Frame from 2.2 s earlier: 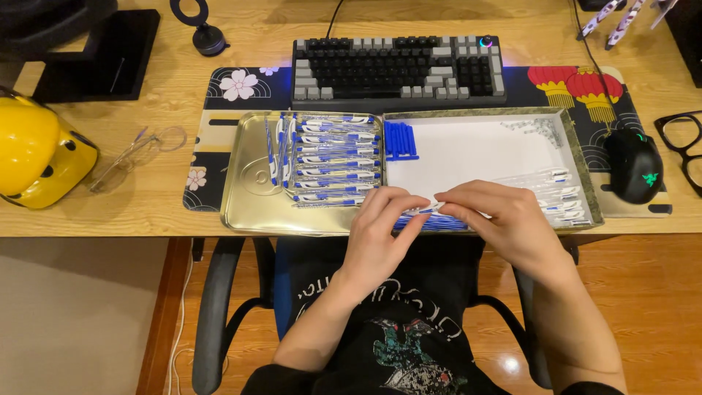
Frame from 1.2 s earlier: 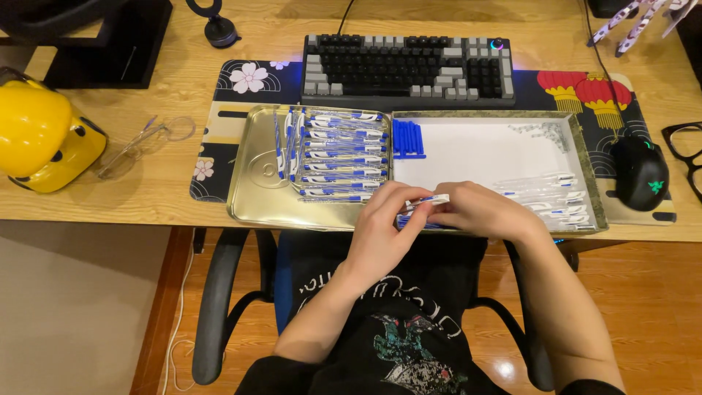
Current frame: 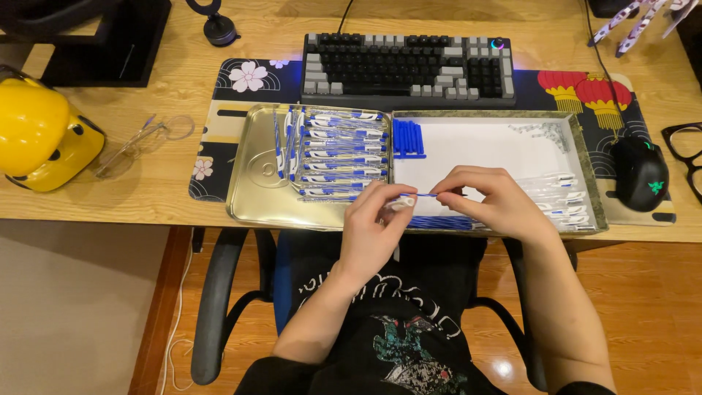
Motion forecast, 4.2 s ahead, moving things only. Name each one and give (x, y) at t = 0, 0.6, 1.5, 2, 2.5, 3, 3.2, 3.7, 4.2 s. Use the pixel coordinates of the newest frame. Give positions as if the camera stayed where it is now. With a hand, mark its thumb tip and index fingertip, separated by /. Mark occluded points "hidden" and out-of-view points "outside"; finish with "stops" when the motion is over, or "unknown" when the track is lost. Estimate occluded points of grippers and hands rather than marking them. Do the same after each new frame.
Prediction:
clear pen barrel with white clip: (397, 203) (374, 212) (401, 221) (421, 223) (429, 224) (415, 226) (414, 227) (408, 218) (408, 220)
thin blue ink refill: (428, 195) (422, 192) (430, 206) (511, 194) (506, 192) (487, 201) (477, 204) hidden hidden
left hand: (410, 201)/(415, 191) (400, 193)/(400, 189) (426, 211)/(425, 197) (442, 222)/(447, 188) (447, 226)/(451, 213) (439, 220)/(438, 217) (439, 220)/(439, 215) (433, 216)/(428, 211) (434, 217)/(429, 213)
right hand: (439, 195)/(430, 196) (442, 192)/(435, 189) (433, 216)/(427, 210) (505, 195)/(534, 182) (506, 191)/(554, 168) (504, 196)/(532, 181) (499, 200)/(519, 185) (427, 171)/(422, 138) (421, 177)/(420, 149)

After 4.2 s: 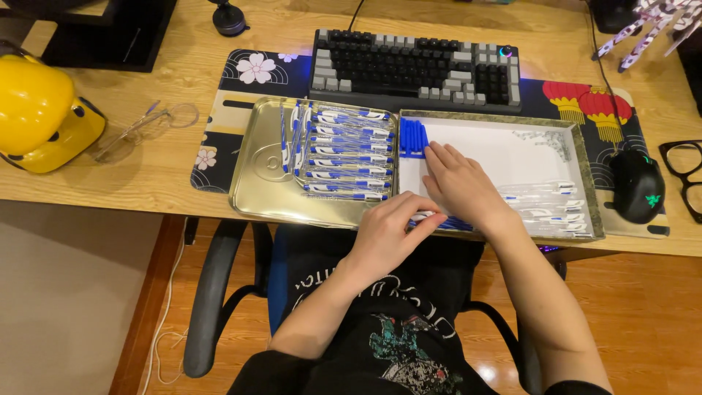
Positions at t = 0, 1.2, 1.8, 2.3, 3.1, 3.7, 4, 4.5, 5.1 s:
clear pen barrel with white clip: (417, 218) (422, 213) (424, 211) (422, 208) (427, 211) (371, 190) (265, 116) (268, 115) (276, 119)
blue pen plunger: (424, 138) (477, 178) (459, 198) (454, 202) (444, 207) (396, 180) (269, 101) (276, 100) (283, 107)
left hand: (443, 217)/(438, 212) (440, 216)/(440, 207) (438, 210)/(440, 200) (436, 207)/(440, 198) (440, 213)/(442, 200) (392, 191)/(393, 178) (274, 121)/(274, 116) (271, 115)/(275, 129) (266, 121)/(273, 113)
right hand: (427, 177)/(426, 150) (466, 188)/(470, 176) (448, 209)/(450, 197) (441, 211)/(446, 200) (454, 211)/(455, 205) (464, 215)/(451, 180) (497, 209)/(483, 187) (494, 213)/(478, 197) (492, 213)/(474, 200)

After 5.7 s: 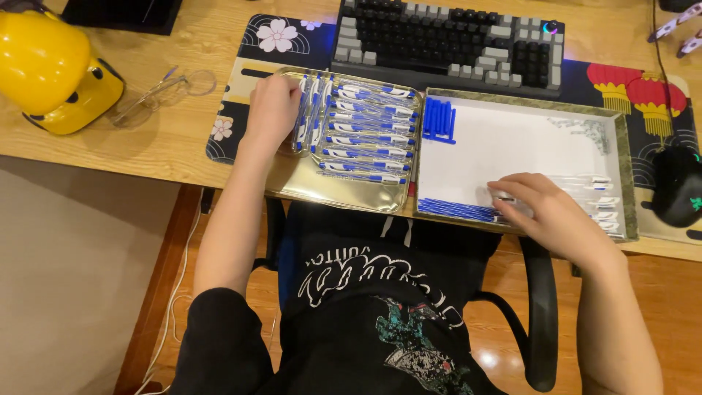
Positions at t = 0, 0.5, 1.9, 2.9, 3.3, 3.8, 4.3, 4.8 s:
clear pen barrel with white clip: (516, 202) (514, 206) (449, 193) (444, 196) (435, 190) (440, 190) stops
left hand: (292, 91)/(286, 108) (298, 86)/(294, 107) (449, 202)/(461, 185) (444, 204)/(456, 186) (442, 197)/(446, 184) stops
right hand: (498, 208)/(490, 188) (497, 208)/(491, 200) (528, 139)/(539, 130) (551, 131)/(551, 131) (490, 183)/(485, 170) (475, 191)/(464, 183) stops

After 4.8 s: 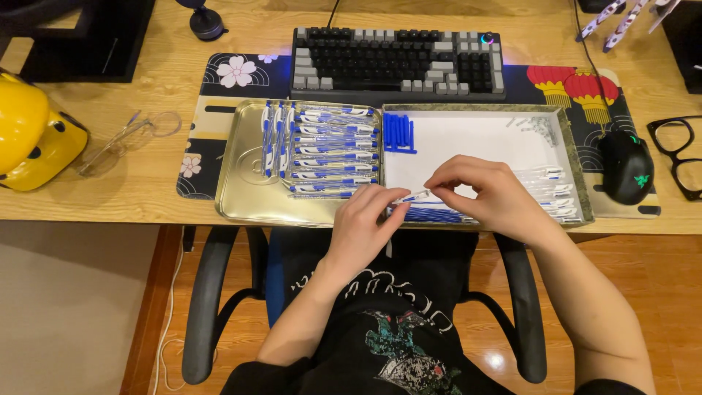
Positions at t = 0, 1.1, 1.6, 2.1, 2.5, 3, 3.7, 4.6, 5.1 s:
clear pen barrel with white clip: (406, 199) (386, 193) (384, 197) (361, 209) (385, 243) (401, 216) (398, 212) (388, 209) (392, 210)
thin blue ink refill: hidden (423, 197) (423, 196) (416, 207) (472, 167) (461, 190) (457, 181) hidden hidden
blue pen plunger: (411, 135) (411, 135) (411, 135) (411, 135) (411, 135) (411, 135) (411, 135) (419, 142) (442, 144)
left hand: (406, 206)/(409, 194) (398, 201)/(395, 186) (397, 201)/(395, 195) (404, 226)/(401, 210) (413, 255)/(397, 195) (413, 220)/(418, 203) (406, 216)/(415, 198) (399, 213)/(400, 199) (403, 214)/(405, 198)
right hand: (435, 191)/(424, 188) (426, 204)/(426, 199) (432, 198)/(424, 195) (436, 196)/(426, 195) (455, 181)/(457, 169) (427, 203)/(437, 190) (432, 195)/(435, 187) (430, 157)/(423, 146) (452, 150)/(446, 140)

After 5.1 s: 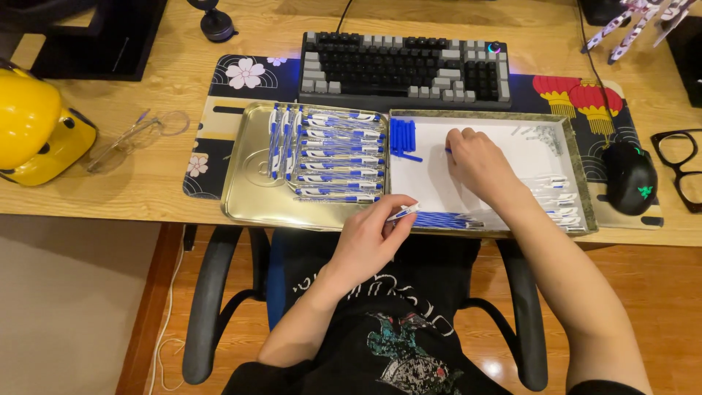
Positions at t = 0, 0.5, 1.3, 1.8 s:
blue pen plunger: (448, 150) (442, 191) (438, 210) (432, 211)
left hand: (410, 219)/(413, 203) (412, 214)/(418, 203) (415, 219)/(423, 213) (413, 220)/(418, 212)
right hand: (458, 156)/(452, 146) (442, 195)/(435, 186) (425, 216)/(416, 210) (434, 217)/(437, 208)

